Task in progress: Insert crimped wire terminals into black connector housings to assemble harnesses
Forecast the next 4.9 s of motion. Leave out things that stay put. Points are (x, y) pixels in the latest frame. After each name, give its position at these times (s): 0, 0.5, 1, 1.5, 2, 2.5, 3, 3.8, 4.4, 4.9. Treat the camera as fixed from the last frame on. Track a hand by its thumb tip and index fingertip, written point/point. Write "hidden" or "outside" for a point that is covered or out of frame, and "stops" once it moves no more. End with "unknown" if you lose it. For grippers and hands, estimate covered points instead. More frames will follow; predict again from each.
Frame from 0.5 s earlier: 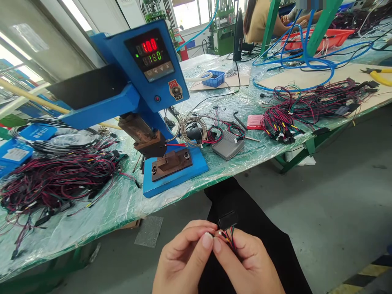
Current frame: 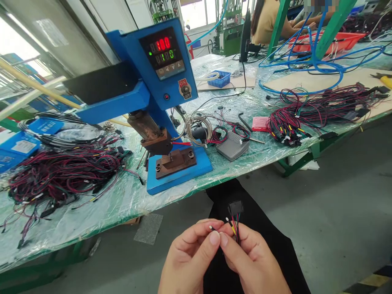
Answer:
red and black wire harness with black connector: (235, 224) (229, 224) (239, 216) (242, 213) (240, 208) (236, 210) (234, 201) (277, 158) (276, 153) (266, 153)
left hand: (219, 231)/(218, 226) (217, 225)/(218, 220) (225, 214)/(224, 209) (226, 212)/(230, 209) (217, 212)/(224, 208) (214, 213)/(223, 223) (221, 207)/(230, 204) (218, 201)/(219, 201) stops
right hand: (218, 229)/(210, 234) (221, 227)/(213, 235) (229, 216)/(227, 216) (230, 216)/(234, 242) (225, 213)/(216, 212) (221, 215)/(226, 234) (221, 209)/(231, 219) (255, 153)/(270, 159) (261, 154)/(273, 155) (259, 156)/(270, 155)

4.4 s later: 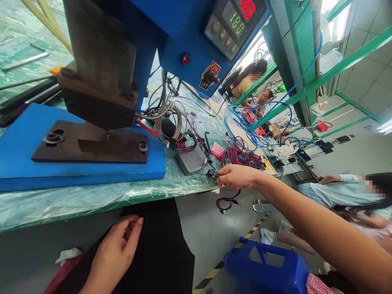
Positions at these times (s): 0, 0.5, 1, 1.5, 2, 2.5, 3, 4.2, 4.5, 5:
red and black wire harness with black connector: (223, 186) (217, 183) (217, 182) (216, 182) (217, 184) (218, 187) (219, 220) (226, 185) (222, 185) (218, 179)
left hand: (143, 221)/(140, 222) (142, 220)/(140, 220) (141, 221)/(139, 221) (138, 222)/(137, 222) (138, 223)/(137, 221) (135, 223)/(135, 223) (209, 235)/(222, 232) (165, 230)/(170, 228) stops
right hand: (212, 182)/(220, 186) (210, 183)/(220, 187) (211, 185)/(217, 187) (211, 185)/(218, 187) (210, 185)/(217, 188) (210, 182)/(219, 188) (212, 233)/(219, 247) (218, 186)/(227, 191) (216, 183)/(227, 186) (216, 185)/(225, 187)

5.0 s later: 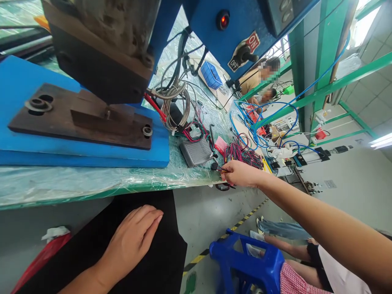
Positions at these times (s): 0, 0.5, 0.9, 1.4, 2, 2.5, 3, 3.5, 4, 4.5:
red and black wire harness with black connector: (220, 174) (220, 172) (220, 177) (220, 178) (237, 234) (238, 251) (240, 241) (241, 249) (239, 254) (235, 253)
left hand: (159, 220)/(164, 217) (158, 220)/(163, 215) (157, 220)/(163, 215) (158, 221)/(164, 217) (224, 251)/(237, 254) (227, 252)/(235, 262) (226, 248)/(234, 251) (227, 255)/(240, 252) (219, 255)/(230, 255) (210, 253)/(221, 257)
right hand: (217, 179)/(226, 183) (217, 179)/(223, 180) (217, 179)/(222, 179) (215, 180)/(222, 185) (228, 258)/(234, 259) (231, 267)/(235, 270) (234, 260)/(231, 260) (233, 255)/(240, 269) (231, 259)/(232, 270) (218, 253)/(220, 268)

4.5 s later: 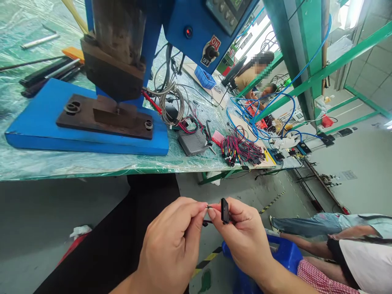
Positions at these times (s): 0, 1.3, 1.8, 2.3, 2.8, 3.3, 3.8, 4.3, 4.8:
red and black wire harness with black connector: (223, 212) (221, 203) (220, 200) (220, 185) (220, 163) (218, 161) (217, 163) stops
left hand: (202, 212)/(210, 213) (202, 206)/(210, 204) (198, 202)/(205, 200) (191, 191)/(192, 183) (184, 207)/(190, 209) stops
right hand: (210, 214)/(212, 225) (210, 205)/(212, 217) (206, 199)/(209, 214) (215, 175)/(219, 185) (214, 163)/(224, 167) (219, 165)/(226, 165) (222, 164)/(225, 167) (220, 164)/(223, 169) (215, 165)/(223, 167)

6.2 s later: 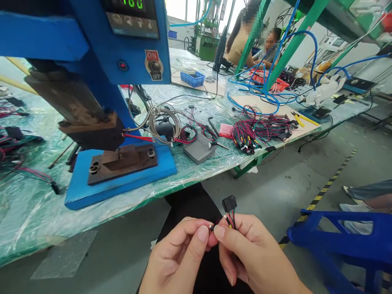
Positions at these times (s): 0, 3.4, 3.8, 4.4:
red and black wire harness with black connector: (230, 216) hidden (223, 227) (222, 224)

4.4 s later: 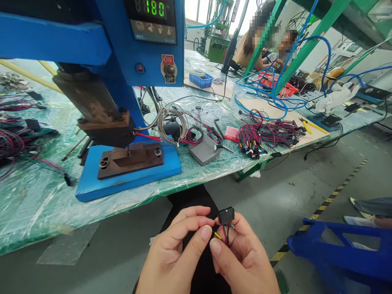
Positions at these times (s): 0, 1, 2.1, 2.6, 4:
left hand: (210, 226)/(216, 229) (215, 230)/(218, 231) (205, 227)/(208, 231) (205, 226)/(206, 240) (207, 221)/(207, 243)
right hand: (212, 235)/(210, 224) (216, 232)/(213, 241) (211, 233)/(205, 250) (211, 230)/(210, 247) (209, 228)/(225, 253)

